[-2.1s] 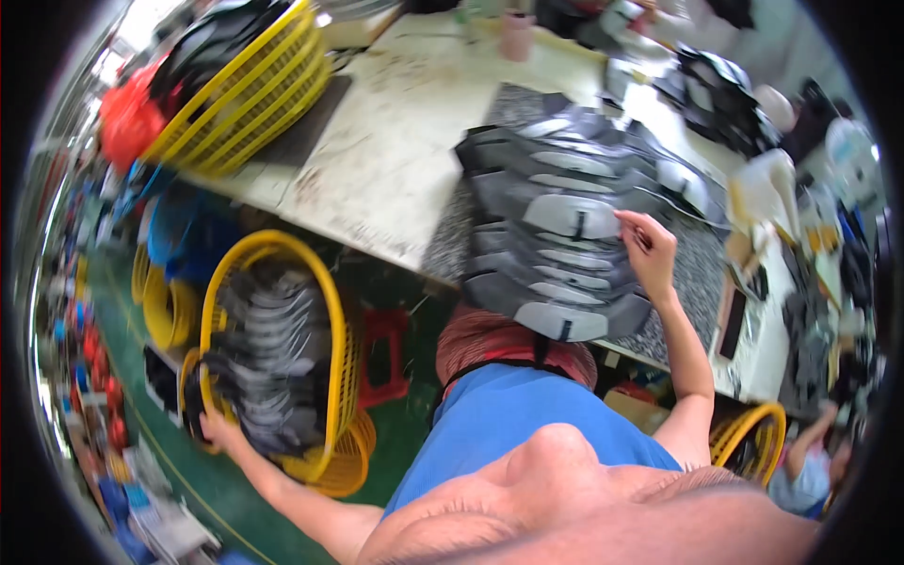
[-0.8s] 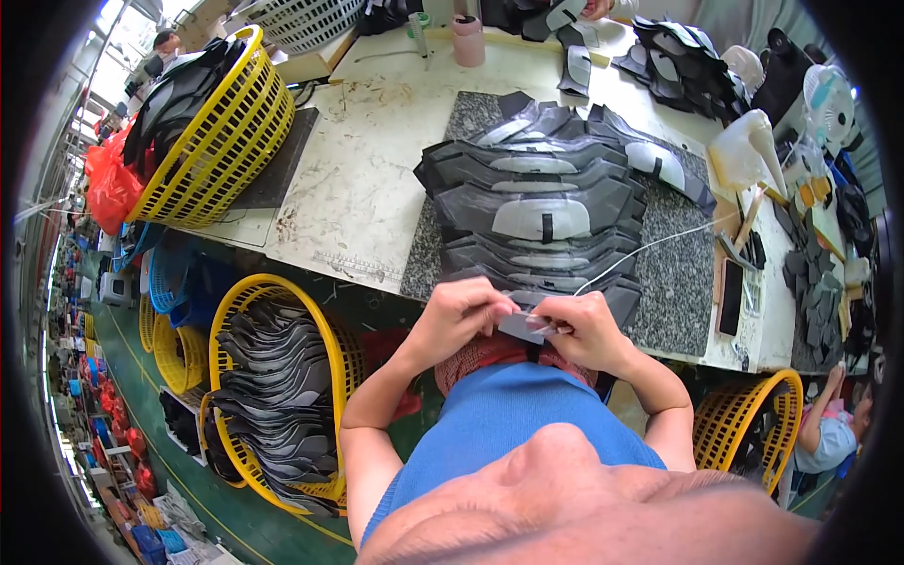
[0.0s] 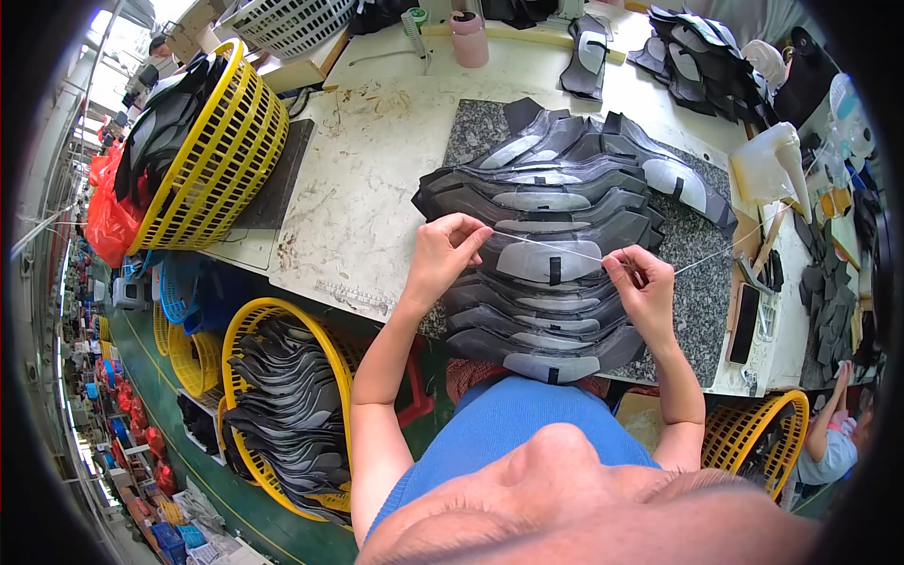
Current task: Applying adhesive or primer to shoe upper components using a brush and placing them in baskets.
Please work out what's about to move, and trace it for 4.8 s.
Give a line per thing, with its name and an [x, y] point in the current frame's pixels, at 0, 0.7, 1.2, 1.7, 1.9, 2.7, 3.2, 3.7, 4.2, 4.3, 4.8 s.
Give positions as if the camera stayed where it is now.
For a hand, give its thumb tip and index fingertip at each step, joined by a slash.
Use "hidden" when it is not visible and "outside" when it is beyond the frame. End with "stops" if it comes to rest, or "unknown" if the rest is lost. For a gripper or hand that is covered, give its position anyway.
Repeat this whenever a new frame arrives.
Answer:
thin white tape strip: [593, 258] [608, 223] [628, 211] [637, 204] [634, 204] [635, 200] [631, 200] [643, 231] [682, 277] [670, 287] [567, 234]
small metal thread snips: [634, 274] [615, 231] [618, 215] [623, 221] [618, 217] [625, 228] [623, 224] [654, 248] [645, 281] [613, 320] [598, 249]
left hand: [488, 232]/[483, 236] [574, 267]/[579, 233] [570, 261]/[591, 225] [572, 261]/[597, 222] [572, 262]/[592, 221] [574, 262]/[595, 222] [572, 262]/[593, 222] [588, 254]/[606, 217] [608, 310]/[639, 252] [597, 340]/[635, 275] [485, 214]/[480, 210]
right hand: [602, 260]/[607, 267] [595, 224]/[611, 225] [610, 215]/[617, 208] [614, 219]/[623, 239] [607, 214]/[620, 233] [608, 219]/[619, 238] [607, 209]/[618, 231] [636, 243]/[651, 249] [655, 292]/[649, 279] [625, 325]/[611, 311] [567, 242]/[576, 244]

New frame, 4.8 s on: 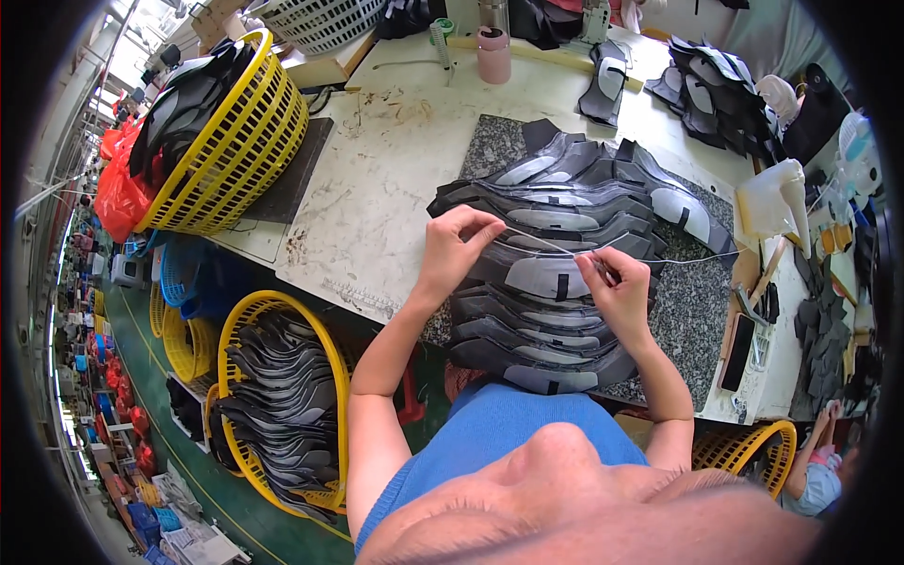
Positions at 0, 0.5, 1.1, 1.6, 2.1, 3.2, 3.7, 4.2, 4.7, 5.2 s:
thin white tape strip: [576, 254] [612, 232] [625, 231] [634, 212] [632, 213] [591, 233] [601, 209] [621, 205] [635, 198] [625, 186]
small metal thread snips: [605, 271] [627, 241] [627, 224] [630, 234] [640, 231] [621, 245] [619, 221] [638, 212] [645, 232] [634, 211]
left hand: [500, 228]/[495, 224] [480, 206]/[481, 199] [586, 261]/[594, 232] [585, 257]/[597, 233] [586, 258]/[597, 233] [510, 216]/[507, 215] [487, 191]/[489, 183] [581, 239]/[586, 212] stops
right hand: [576, 262]/[584, 265] [605, 233]/[616, 240] [612, 217]/[624, 218] [619, 225]/[629, 246] [630, 218]/[636, 241] [591, 236]/[596, 243] [595, 211]/[610, 218] [615, 205]/[628, 203] [626, 219]/[634, 244] [620, 199]/[632, 223]

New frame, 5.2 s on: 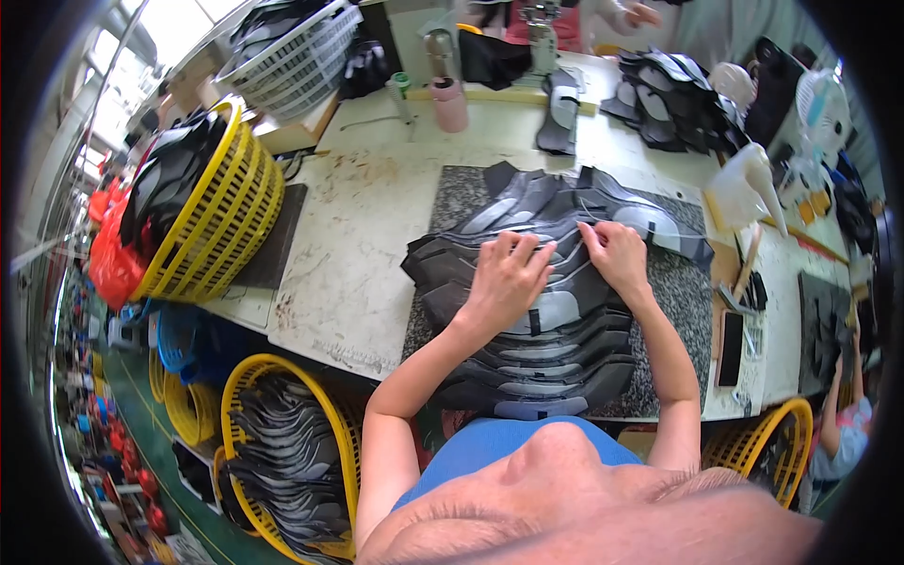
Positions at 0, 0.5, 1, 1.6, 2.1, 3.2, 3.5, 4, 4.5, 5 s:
thin white tape strip: [582, 212] hidden hidden [683, 244] hidden [693, 238] [707, 204] hidden hidden hidden
small metal thread snips: [596, 234] [626, 230] [646, 221] hidden hidden hidden [669, 223] hidden hidden hidden
bunch of black and grey shoe uppers: [530, 309] [530, 309] [529, 313] [540, 310] [534, 311] [473, 308] [491, 318] [524, 310] [244, 443] [286, 482]
bunch of black and grey shoe uppers: hidden hidden hidden hidden hidden [511, 224] [510, 240] stops
left hand: [548, 272]/[553, 247] [578, 268]/[556, 229] [583, 277]/[573, 249] [589, 275]/[577, 256] [580, 281]/[568, 252] [451, 292]/[434, 285] [478, 317]/[469, 288] [543, 285]/[533, 244] [235, 436]/[217, 421] [322, 396]/[320, 360]
right hand: [580, 226]/[596, 246] [625, 225]/[627, 208] [634, 221]/[625, 234] [610, 242]/[609, 254] [618, 248]/[604, 233] [608, 229]/[607, 232] [657, 197]/[650, 200] [572, 247]/[569, 238] [585, 227]/[579, 227] [608, 240]/[605, 242]

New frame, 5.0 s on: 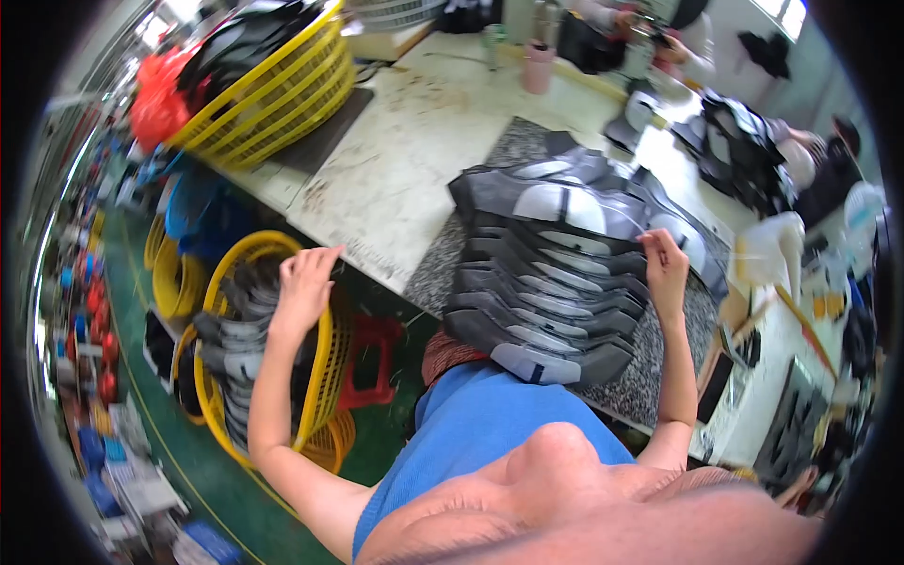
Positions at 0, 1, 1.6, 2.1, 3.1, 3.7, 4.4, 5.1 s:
thin white tape strip: hidden [667, 300] [673, 381] [667, 405] [734, 348] [676, 289] [697, 404] [679, 390]
small metal thread snips: hidden hidden hidden [643, 432] [707, 372] hidden hidden hidden
bunch of black and grey shoe uppers: [559, 208] [443, 93] [553, 412] [539, 414] [546, 361] stops
bunch of black and grey shoe uppers: [566, 202] [566, 202] [566, 202] [566, 202] [568, 204] [534, 86] [549, 433] [541, 371]
left hand: [325, 285]/[339, 249] [461, 146]/[439, 84] [543, 437]/[564, 397] [500, 414]/[522, 386] [534, 255]/[534, 211] [542, 128]/[509, 75] [520, 459]/[547, 404] [489, 333]/[464, 300]
right hand: [647, 237]/[643, 238] [585, 302]/[586, 297] [644, 435]/[609, 401] [619, 419]/[621, 422] [695, 349]/[684, 347] [598, 261]/[587, 226] [614, 440]/[619, 434] [600, 358]/[619, 367]

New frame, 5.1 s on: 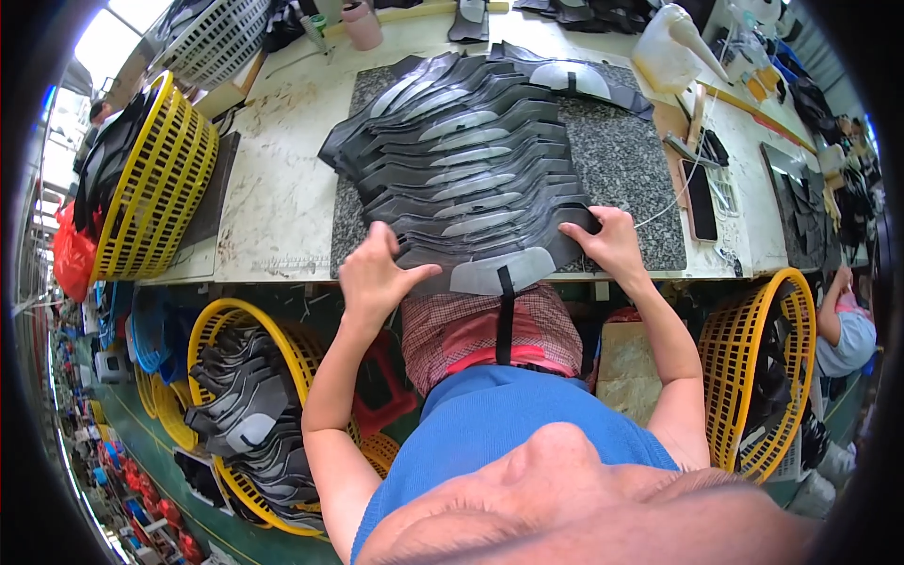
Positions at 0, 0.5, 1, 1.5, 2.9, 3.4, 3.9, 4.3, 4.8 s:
thin white tape strip: [661, 212] [689, 193] [625, 266] [575, 235] [604, 210] [616, 189] [596, 195] [597, 193] [606, 212]
small metal thread snips: hidden hidden [551, 334] [541, 263] [571, 247] [578, 221] [583, 230] [585, 229] [576, 245]
left hand: [432, 266]/[389, 249] [471, 285]/[477, 260] [488, 341]/[487, 335] [434, 262]/[428, 265] [525, 289]/[532, 250] [530, 278]/[542, 241] [530, 280]/[543, 242] [533, 280]/[546, 242] [541, 280]/[554, 246]
right hand: [559, 227]/[587, 227] [647, 224]/[648, 208] [546, 326]/[526, 317] [510, 262]/[520, 261] [542, 243]/[557, 238] [560, 219]/[575, 207] [569, 228]/[586, 241] [566, 221]/[582, 236] [609, 192]/[609, 185]

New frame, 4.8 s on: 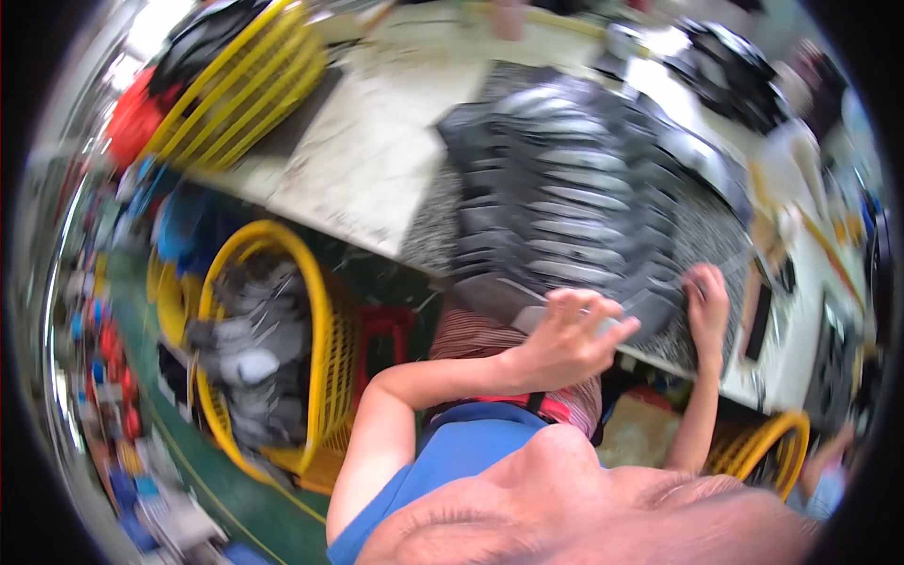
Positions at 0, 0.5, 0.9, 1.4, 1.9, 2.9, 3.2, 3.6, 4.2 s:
thin white tape strip: [688, 310] [692, 343] [651, 326] [668, 305] [689, 294] [677, 269] [676, 261] [722, 271] [695, 329]
small metal thread snips: [646, 327] [632, 343] [617, 358] [637, 319] [663, 312] [654, 294] hidden hidden hidden
left hand: [604, 348]/[632, 323] [601, 403]/[634, 360] [522, 315]/[523, 314] [512, 280]/[506, 277] [590, 335]/[611, 305] [595, 334]/[622, 300] [589, 334]/[615, 292] [612, 336]/[618, 303] [595, 386]/[620, 349]
right hand: [690, 284]/[693, 277] [593, 384]/[611, 380] [582, 342]/[589, 340] [613, 307]/[627, 310] [637, 302]/[648, 300] [644, 287]/[653, 305] [659, 278]/[669, 298] [702, 278]/[702, 288] [610, 369]/[609, 364]

